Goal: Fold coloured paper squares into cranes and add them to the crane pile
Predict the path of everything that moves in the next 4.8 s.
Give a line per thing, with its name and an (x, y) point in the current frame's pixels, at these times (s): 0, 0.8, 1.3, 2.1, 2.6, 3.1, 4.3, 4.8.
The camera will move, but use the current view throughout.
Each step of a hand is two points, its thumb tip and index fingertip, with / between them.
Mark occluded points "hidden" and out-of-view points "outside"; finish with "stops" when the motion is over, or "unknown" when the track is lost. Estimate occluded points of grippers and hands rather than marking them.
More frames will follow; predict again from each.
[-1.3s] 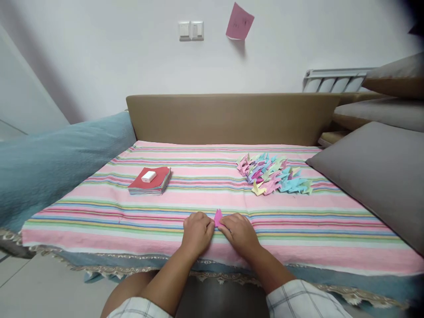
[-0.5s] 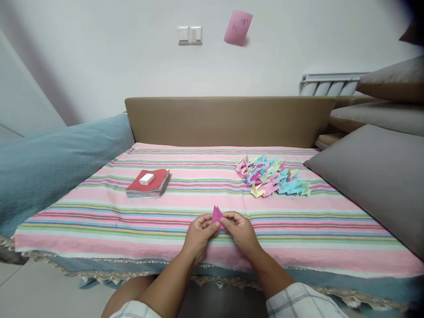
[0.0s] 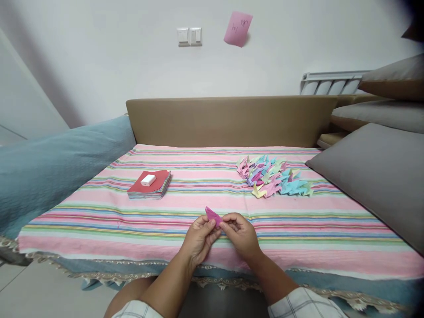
magenta paper crane: (214, 217) (216, 217) (220, 218) (220, 219) (222, 220) (220, 221) (223, 220) (220, 223)
left hand: (217, 221)/(213, 219) (218, 224)/(215, 220) (218, 225)/(218, 220) (217, 223)/(218, 222) (220, 226)/(218, 218) (219, 225)/(214, 227) (222, 227)/(216, 228) (220, 225)/(221, 229)
right hand: (221, 224)/(222, 221) (221, 223)/(221, 214) (223, 223)/(225, 221) (224, 223)/(223, 222) (225, 224)/(225, 222) (223, 225)/(223, 223) (221, 229)/(223, 223) (215, 234)/(221, 228)

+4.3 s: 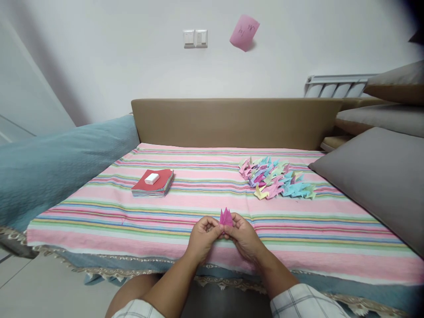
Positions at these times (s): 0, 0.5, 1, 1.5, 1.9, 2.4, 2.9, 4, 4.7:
magenta paper crane: (226, 219) (222, 222) (217, 223) (216, 223) (216, 223) (219, 228) (216, 224) (221, 218) (220, 234)
left hand: (224, 225)/(219, 227) (223, 224)/(223, 228) (221, 223)/(221, 226) (220, 224)/(220, 223) (221, 226)/(221, 226) (223, 226)/(220, 233) (221, 222)/(221, 228) (224, 224)/(219, 217) (222, 230)/(226, 230)
right hand: (223, 227)/(225, 222) (218, 232)/(223, 227) (217, 235)/(221, 227) (223, 226)/(220, 224) (222, 228)/(221, 227) (224, 223)/(223, 218) (219, 227)/(221, 226) (221, 224)/(223, 225) (225, 227)/(223, 221)

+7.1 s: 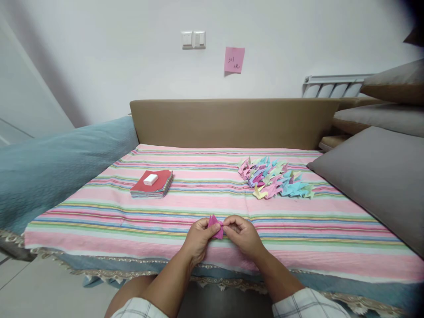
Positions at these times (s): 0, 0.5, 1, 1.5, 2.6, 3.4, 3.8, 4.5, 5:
magenta paper crane: (216, 227) (213, 223) (213, 225) (224, 215) (228, 222) (222, 221) stops
left hand: (221, 225)/(219, 227) (218, 220)/(217, 223) (218, 220)/(215, 226) (222, 226)/(216, 212) (224, 226)/(216, 217) (224, 225)/(218, 219) (220, 220)/(220, 220) (218, 220)/(219, 224) (220, 219)/(220, 223)
right hand: (223, 227)/(224, 226) (218, 229)/(218, 227) (215, 231)/(216, 233) (223, 221)/(222, 227) (238, 211)/(229, 217) (225, 221)/(224, 219) (227, 219)/(226, 219) (229, 217)/(223, 216) (225, 217)/(221, 218)

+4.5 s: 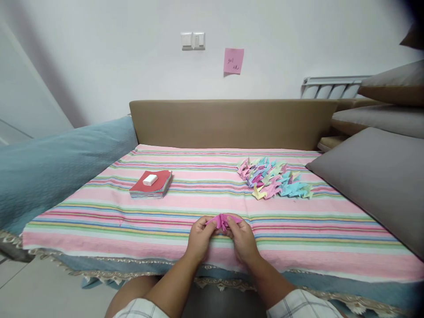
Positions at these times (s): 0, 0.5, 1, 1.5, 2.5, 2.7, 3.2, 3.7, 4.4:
left hand: (217, 220)/(218, 224) (219, 219)/(219, 223) (216, 218)/(214, 225) (219, 219)/(223, 222) (218, 217)/(224, 217) (216, 216)/(223, 219) (215, 215)/(224, 222) (214, 214)/(218, 219) (210, 214)/(213, 216)
right hand: (228, 217)/(222, 216) (224, 217)/(220, 218) (224, 217)/(220, 229) (224, 218)/(222, 224) (226, 215)/(225, 225) (228, 214)/(227, 224) (229, 214)/(227, 223) (232, 213)/(230, 221) (222, 225)/(226, 218)

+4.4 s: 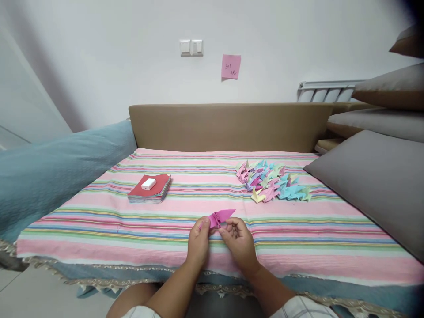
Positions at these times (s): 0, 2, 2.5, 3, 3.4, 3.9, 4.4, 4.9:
magenta paper crane: (219, 218) (298, 167) (292, 169) (286, 171) stops
right hand: (222, 230)/(226, 223) (302, 168)/(304, 170) unknown

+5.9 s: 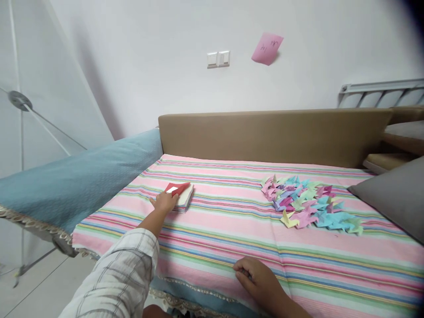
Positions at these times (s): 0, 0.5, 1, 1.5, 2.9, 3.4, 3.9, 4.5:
red paper square: (177, 190) (189, 182) (209, 208) (240, 250) (240, 242) stops
left hand: (178, 193)/(176, 197) (176, 175)/(176, 178) unknown
right hand: (240, 274)/(236, 275) (239, 273)/(237, 276) (240, 268)/(235, 266) (261, 264)/(252, 252) (266, 259)/(266, 260) (264, 250)/(266, 258) (262, 250)/(270, 260) (262, 251)/(271, 260)

